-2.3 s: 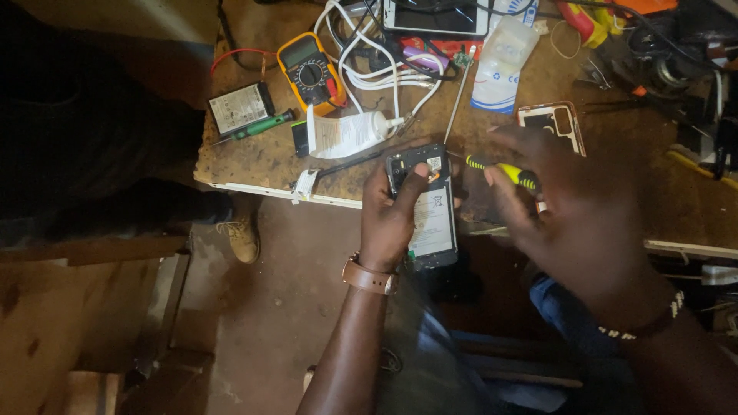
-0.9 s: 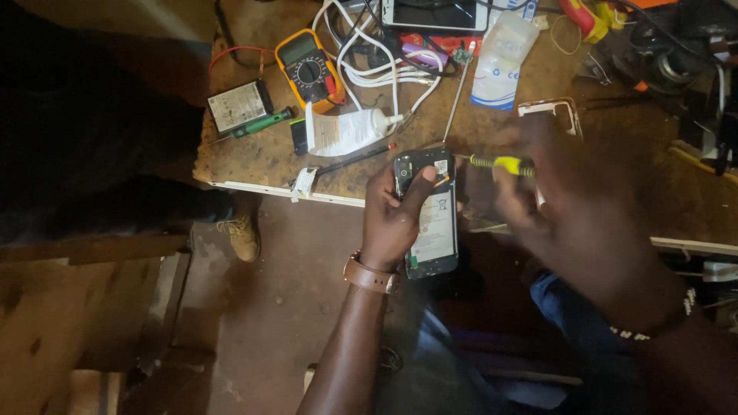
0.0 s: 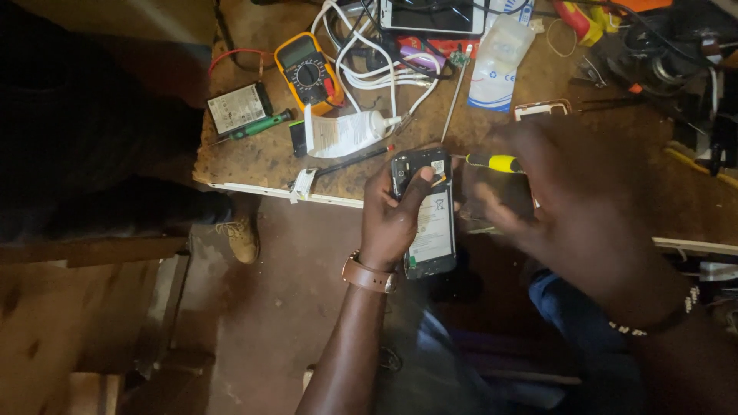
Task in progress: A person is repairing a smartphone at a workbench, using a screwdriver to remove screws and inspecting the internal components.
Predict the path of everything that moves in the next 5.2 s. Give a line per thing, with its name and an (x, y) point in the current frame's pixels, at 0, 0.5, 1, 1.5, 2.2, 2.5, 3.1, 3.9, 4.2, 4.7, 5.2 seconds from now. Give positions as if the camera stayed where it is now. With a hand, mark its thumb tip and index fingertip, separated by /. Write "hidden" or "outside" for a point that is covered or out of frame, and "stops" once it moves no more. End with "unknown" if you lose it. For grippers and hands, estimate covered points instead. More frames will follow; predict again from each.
opened black smartphone: (426, 213) (427, 213) (429, 214) (426, 213) (387, 203) (345, 199) (344, 196) (372, 201) (426, 220) (442, 224) (440, 223)
yellow and black screwdriver: (503, 164) (503, 165) (511, 161) (524, 156) (526, 113) (487, 125) (442, 140) (500, 133) (559, 143) (518, 168) (514, 167)
left hand: (430, 167)/(436, 151) (433, 168)/(439, 151) (435, 168)/(441, 149) (432, 168)/(439, 147) (381, 164)/(388, 146) (335, 157)/(339, 130) (334, 156)/(338, 134) (369, 162)/(376, 140) (430, 176)/(445, 149) (455, 183)/(466, 157) (454, 178)/(459, 157)
right hand: (482, 184)/(493, 135) (505, 161)/(502, 157) (506, 181)/(509, 151) (526, 162)/(527, 130) (526, 118)/(535, 91) (484, 128)/(482, 104) (434, 144)/(430, 119) (508, 130)/(506, 99) (569, 138)/(576, 99) (524, 164)/(526, 130) (524, 162)/(523, 132)

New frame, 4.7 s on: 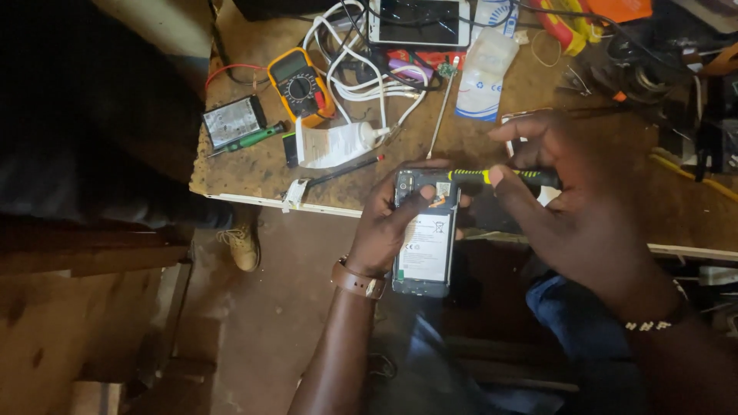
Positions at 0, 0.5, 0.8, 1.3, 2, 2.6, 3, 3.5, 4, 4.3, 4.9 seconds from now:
yellow and black screwdriver: (492, 176) (489, 176) (488, 179) (479, 187) (475, 183) (480, 178) stops
right hand: (498, 173)/(498, 141) (498, 171)/(496, 142) (496, 174)/(492, 146) (489, 188)/(483, 153) (483, 184)/(480, 153) (488, 180)/(484, 147) (491, 177)/(485, 146) (492, 172)/(487, 140) (492, 177)/(487, 141) (490, 177)/(487, 144) (485, 181)/(483, 145)

